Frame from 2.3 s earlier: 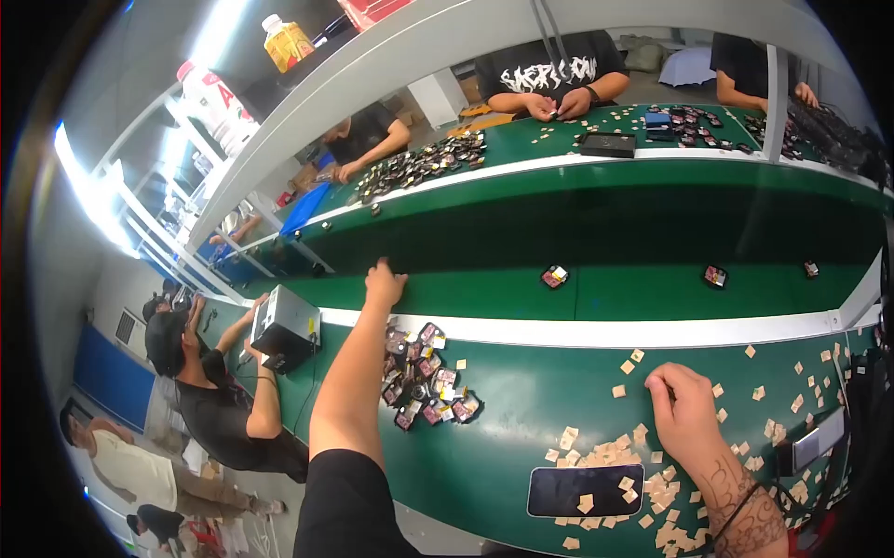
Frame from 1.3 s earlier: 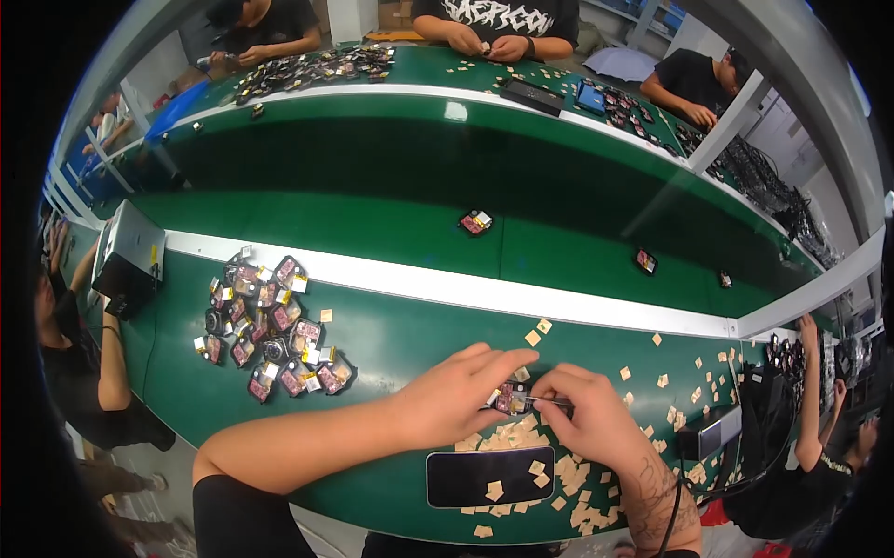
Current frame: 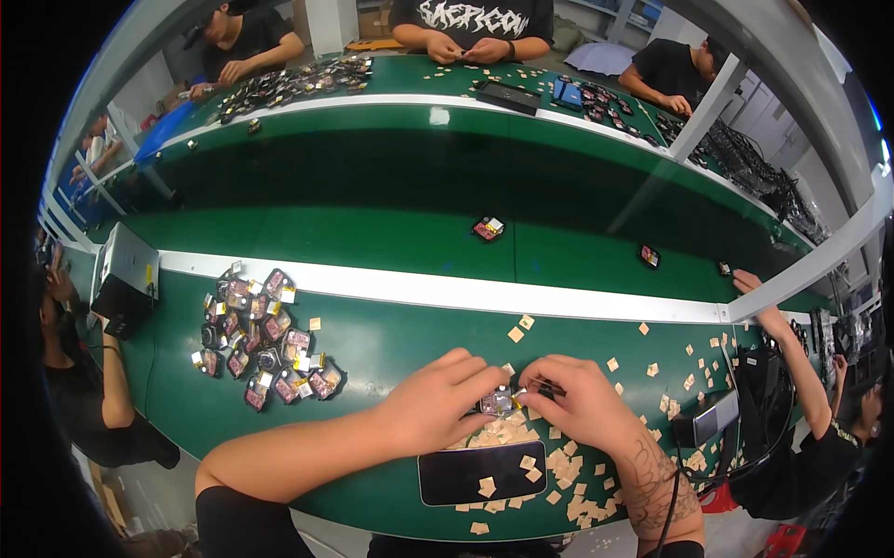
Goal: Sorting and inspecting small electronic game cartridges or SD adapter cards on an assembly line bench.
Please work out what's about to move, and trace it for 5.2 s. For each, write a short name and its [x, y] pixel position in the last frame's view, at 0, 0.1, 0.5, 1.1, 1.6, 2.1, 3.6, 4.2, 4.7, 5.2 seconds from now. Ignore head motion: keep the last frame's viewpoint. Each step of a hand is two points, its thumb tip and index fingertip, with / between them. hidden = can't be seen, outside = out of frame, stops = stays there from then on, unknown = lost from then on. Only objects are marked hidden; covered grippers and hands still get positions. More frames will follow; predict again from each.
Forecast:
small black electronic module: [499, 403] [503, 404] [506, 400] [507, 407] [502, 395] [398, 226] [490, 229] stops
metal tweezers: [545, 389] [542, 389] [553, 392] [534, 399] hidden hidden hidden [523, 382] [549, 371] [548, 385]
left hand: [488, 421]/[504, 381] [487, 421]/[504, 392] [480, 422]/[498, 407] [486, 423]/[503, 397] [486, 416]/[505, 390] [399, 230]/[388, 218] [490, 393]/[497, 338] [490, 393]/[510, 342] [488, 394]/[495, 356] [490, 406]/[502, 387]
right hand: [524, 398]/[527, 384] [521, 397]/[523, 383] [529, 403]/[524, 388] [517, 408]/[513, 393] [507, 400]/[511, 385] [539, 368]/[544, 339] [551, 350]/[554, 352] [537, 391]/[524, 381] [535, 379]/[531, 361] [534, 392]/[524, 373]

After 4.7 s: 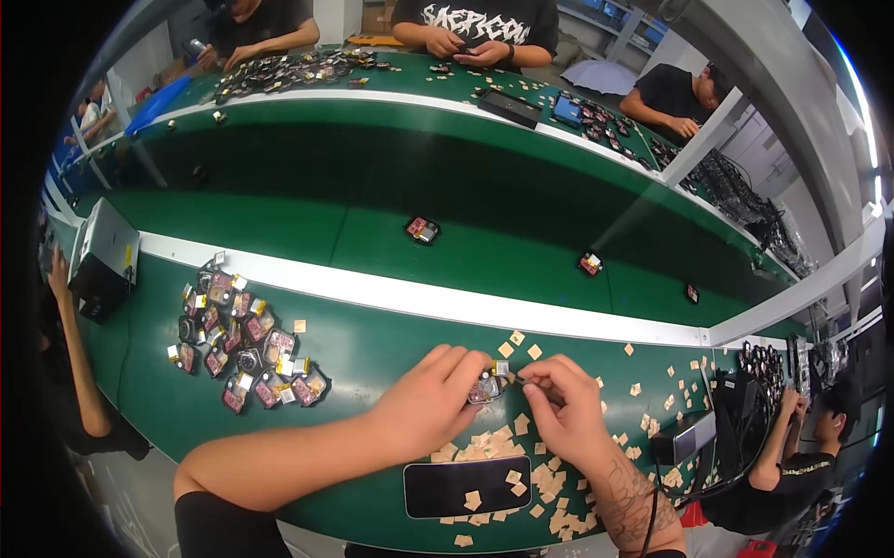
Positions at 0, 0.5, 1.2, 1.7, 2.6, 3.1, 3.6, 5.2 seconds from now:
small black electronic module: [486, 386] [501, 396] [498, 404] [497, 405] [501, 408] [483, 411] [438, 251] [519, 266]
metal tweezers: [536, 386] [534, 399] [525, 405] [523, 405] [516, 412] hidden hidden [512, 395]
left hand: [475, 406]/[485, 369] [476, 418]/[489, 400] [478, 419]/[489, 396] [478, 419]/[493, 390] [477, 421]/[492, 390] [435, 408]/[441, 376] [432, 252]/[433, 225] [484, 408]/[515, 349]
right hand: [522, 393]/[519, 376] [521, 406]/[512, 387] [505, 405]/[500, 387] [510, 405]/[503, 385] [505, 410]/[502, 399] [458, 394]/[459, 383] [517, 358]/[510, 349] [517, 404]/[514, 392]

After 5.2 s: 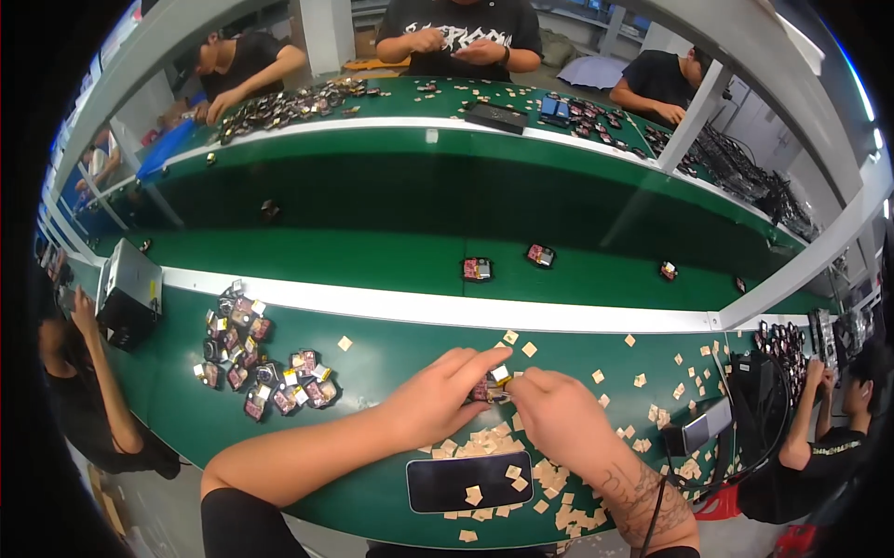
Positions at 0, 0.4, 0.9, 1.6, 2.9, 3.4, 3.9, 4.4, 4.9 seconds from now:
small black electronic module: [492, 385] [476, 386] [475, 379] [465, 385] [474, 396] [474, 407] [497, 397] [425, 274] [425, 274]
small black electronic module: [270, 209] [270, 209] [270, 209] [270, 209] [270, 209] [270, 209] [270, 209] [335, 212] [502, 411]
metal tweezers: [510, 395] [526, 394] [511, 386] [543, 375] [528, 400] [523, 400] [518, 400] [512, 400] [506, 401]
left hand: [485, 409]/[507, 350] [481, 406]/[499, 370] [477, 400]/[490, 358] [479, 406]/[491, 368] [484, 426]/[491, 402] [485, 421]/[488, 397] [473, 368]/[476, 348] [351, 222]/[333, 195] [473, 416]/[485, 362]
right hand: [516, 403]/[512, 392] [520, 395]/[519, 388] [515, 391]/[513, 385] [520, 382]/[520, 361] [508, 406]/[505, 387] [503, 399]/[505, 382] [503, 391]/[512, 373] [509, 382]/[504, 377] [517, 405]/[507, 393]

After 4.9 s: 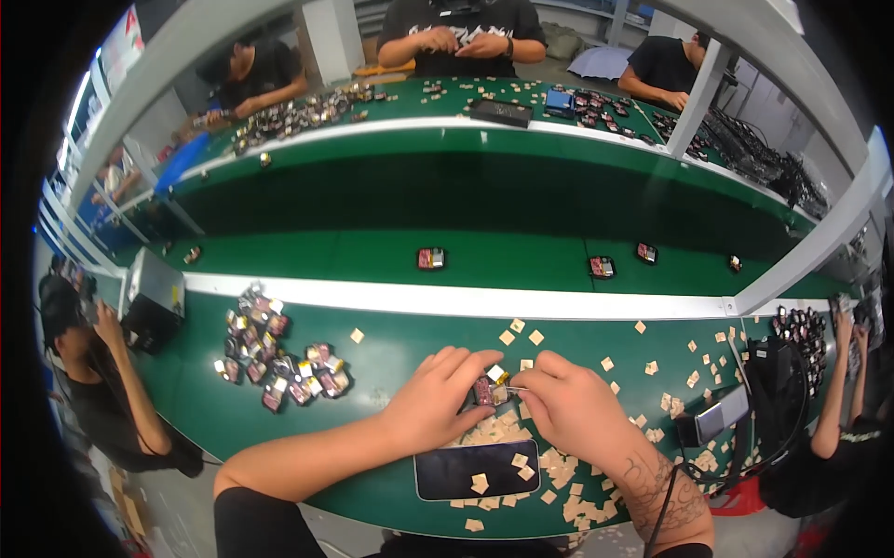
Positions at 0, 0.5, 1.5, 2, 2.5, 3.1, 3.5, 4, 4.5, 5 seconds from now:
small black electronic module: [490, 388] [459, 387] [445, 386] [448, 391] [466, 390] [455, 395] [446, 397] [457, 405] [475, 403] [362, 251]
metal tweezers: [515, 389] [551, 376] [520, 398] [529, 386] [546, 392] [530, 399] [529, 400] [527, 403] [537, 379] [528, 386]
left hand: [484, 406]/[495, 351] [497, 419]/[507, 367] [493, 418]/[499, 364] [494, 420]/[502, 367] [492, 429]/[499, 410] [492, 425]/[497, 397] [493, 425]/[495, 391] [492, 424]/[495, 389] [500, 384]/[501, 362] [354, 297]/[347, 261]
right hand: [526, 394]/[516, 381] [527, 388]/[528, 373] [532, 404]/[525, 392] [516, 387]/[512, 365] [527, 401]/[518, 386] [511, 407]/[509, 389] [509, 409]/[510, 392] [513, 404]/[510, 393] [514, 387]/[515, 371] [529, 360]/[530, 362]

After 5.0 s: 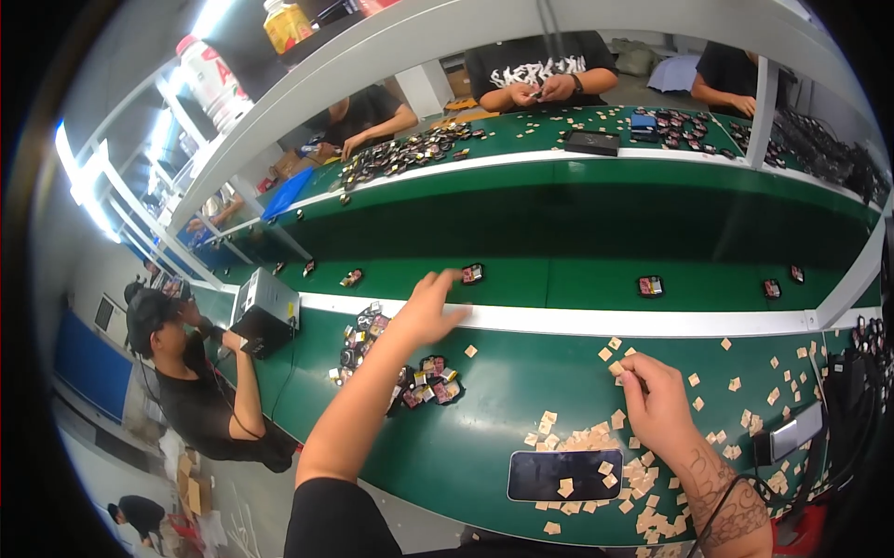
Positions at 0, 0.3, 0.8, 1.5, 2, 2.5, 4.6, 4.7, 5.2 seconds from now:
small black electronic module: [446, 389] [453, 386] [582, 397] [577, 402] [581, 401] [573, 401] [518, 271] stops
small black electronic module: [433, 365] [433, 365] [433, 365] [433, 365] [433, 365] [433, 365] [433, 365] [437, 364] [568, 396]
left hand: [468, 316]/[461, 283] [448, 405]/[458, 369] [581, 422]/[596, 383] [587, 430]/[598, 386] [584, 432]/[590, 416] [584, 429]/[587, 405] [450, 339]/[448, 309] [438, 376]/[443, 346] [581, 409]/[595, 380]
right hand: [625, 374]/[625, 376] [636, 364]/[629, 361] [620, 416]/[615, 406] [604, 402]/[603, 383] [616, 415]/[614, 401] [603, 413]/[602, 397] [631, 372]/[629, 372] [630, 369]/[628, 373] [637, 370]/[625, 357]

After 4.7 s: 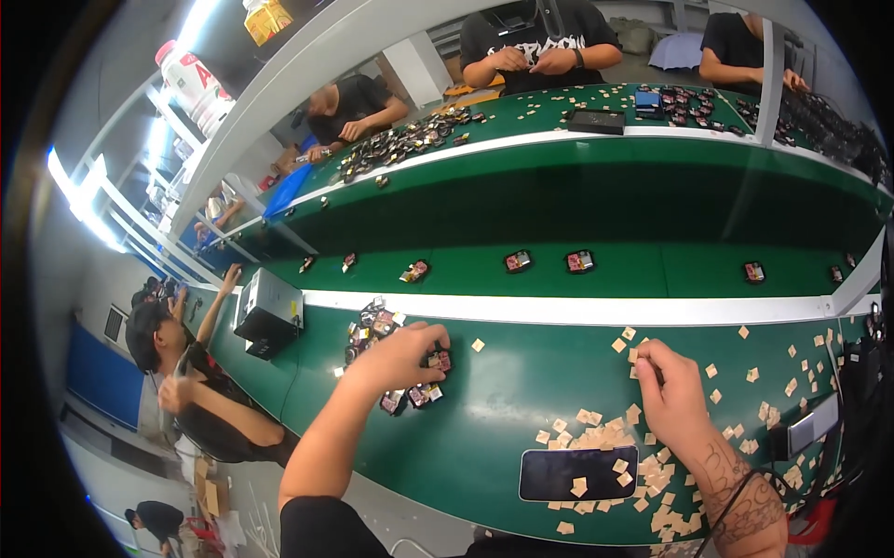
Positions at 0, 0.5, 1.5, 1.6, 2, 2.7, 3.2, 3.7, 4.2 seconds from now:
small black electronic module: [439, 361] [576, 392] [583, 397] [582, 395] [580, 409] [580, 403] [577, 409] [581, 407] [604, 369]
metal tweezers: hidden hidden [634, 387] [625, 391] [626, 394] [605, 404] [619, 413] [620, 407] [639, 390]
left hand: [441, 373]/[445, 341] [589, 404]/[602, 372] [581, 429]/[591, 403] [582, 428]/[589, 409] [576, 429]/[586, 408] [568, 428]/[585, 408] [577, 432]/[585, 401] [578, 432]/[585, 400] [592, 365]/[595, 345]
right hand: [639, 361]/[637, 365] [646, 361]/[633, 349] [623, 393]/[617, 379] [613, 396]/[606, 378] [608, 401]/[602, 389] [604, 414]/[599, 396] [599, 415]/[597, 398] [603, 406]/[601, 392] [616, 385]/[620, 366]

